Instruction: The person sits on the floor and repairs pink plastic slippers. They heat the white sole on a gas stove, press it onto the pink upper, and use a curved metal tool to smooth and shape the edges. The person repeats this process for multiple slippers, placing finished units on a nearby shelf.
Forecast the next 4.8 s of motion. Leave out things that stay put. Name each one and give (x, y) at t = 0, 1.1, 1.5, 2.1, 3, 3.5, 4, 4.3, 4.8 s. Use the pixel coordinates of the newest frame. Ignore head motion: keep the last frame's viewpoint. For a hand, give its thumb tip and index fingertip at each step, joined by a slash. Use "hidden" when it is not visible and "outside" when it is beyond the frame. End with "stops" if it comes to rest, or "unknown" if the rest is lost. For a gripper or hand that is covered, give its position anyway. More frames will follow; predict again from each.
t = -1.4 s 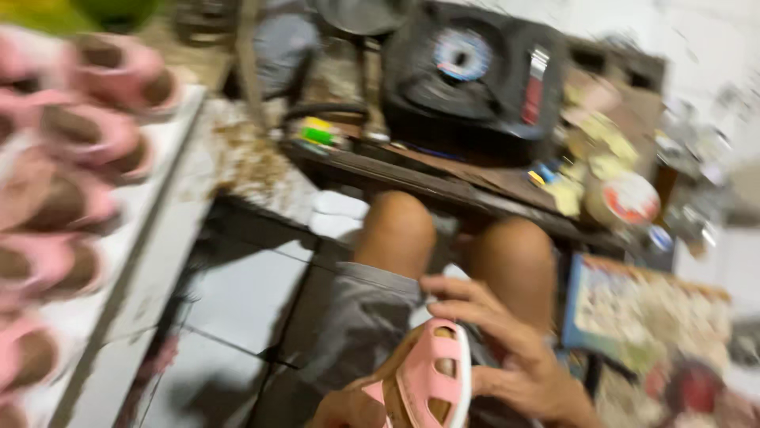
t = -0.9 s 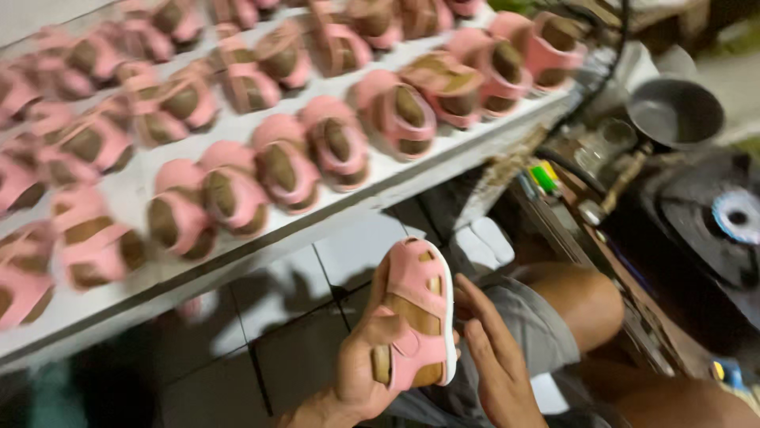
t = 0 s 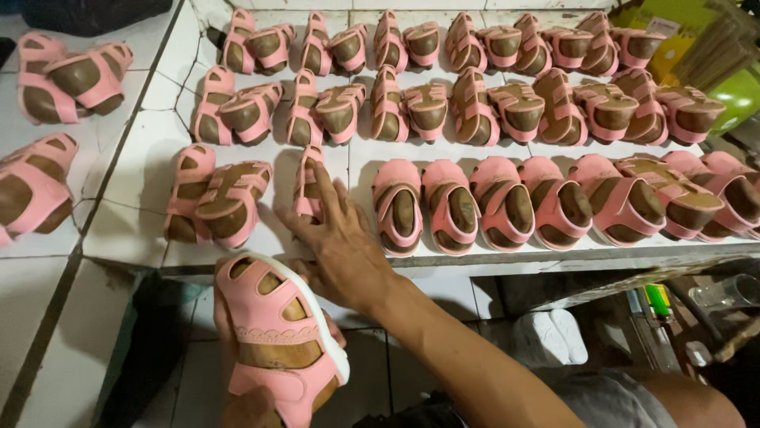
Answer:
pink sandal with white sole: (283, 339) (324, 205) (332, 207) (344, 210) (344, 210) (344, 210) hidden hidden hidden
pink sandal upper on a brown last: (311, 184) outside outside outside (583, 173) (619, 175) hidden hidden hidden
pink sandal upper on a brown last: (671, 193) (671, 193) (671, 193) (671, 193) (671, 193) (719, 187) outside outside outside
white sandal sole: hidden hidden hidden hidden hidden hidden (616, 337) (606, 343) (583, 375)
left hand: (271, 348)/(273, 262) (417, 238)/(405, 217) (645, 367)/(656, 361) (748, 374)/outside (576, 243)/(574, 186) (679, 352)/(692, 341) (621, 345)/(635, 333) (602, 336)/(617, 332) (606, 359)/(597, 368)
right hand: (297, 264)/(273, 205) outside outside outside (654, 228)/(718, 195) (747, 215)/outside outside outside outside

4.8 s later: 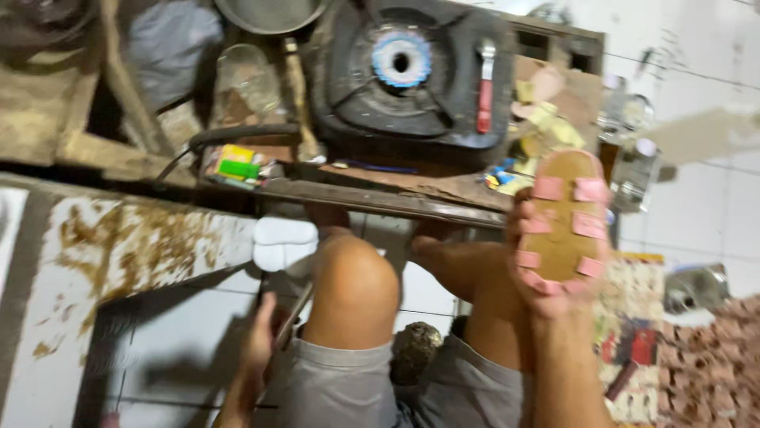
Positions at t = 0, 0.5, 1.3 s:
pink sandal upper on a brown last: (562, 224) (527, 229) (507, 98)
white sandal sole: (292, 316) (373, 74) (399, 9)
left hand: (280, 287)/(292, 288) (377, 124)/(356, 46) (412, 3)/outside
right hand: (592, 194)/(546, 195) (594, 204)/(531, 183) (561, 48)/(517, 44)

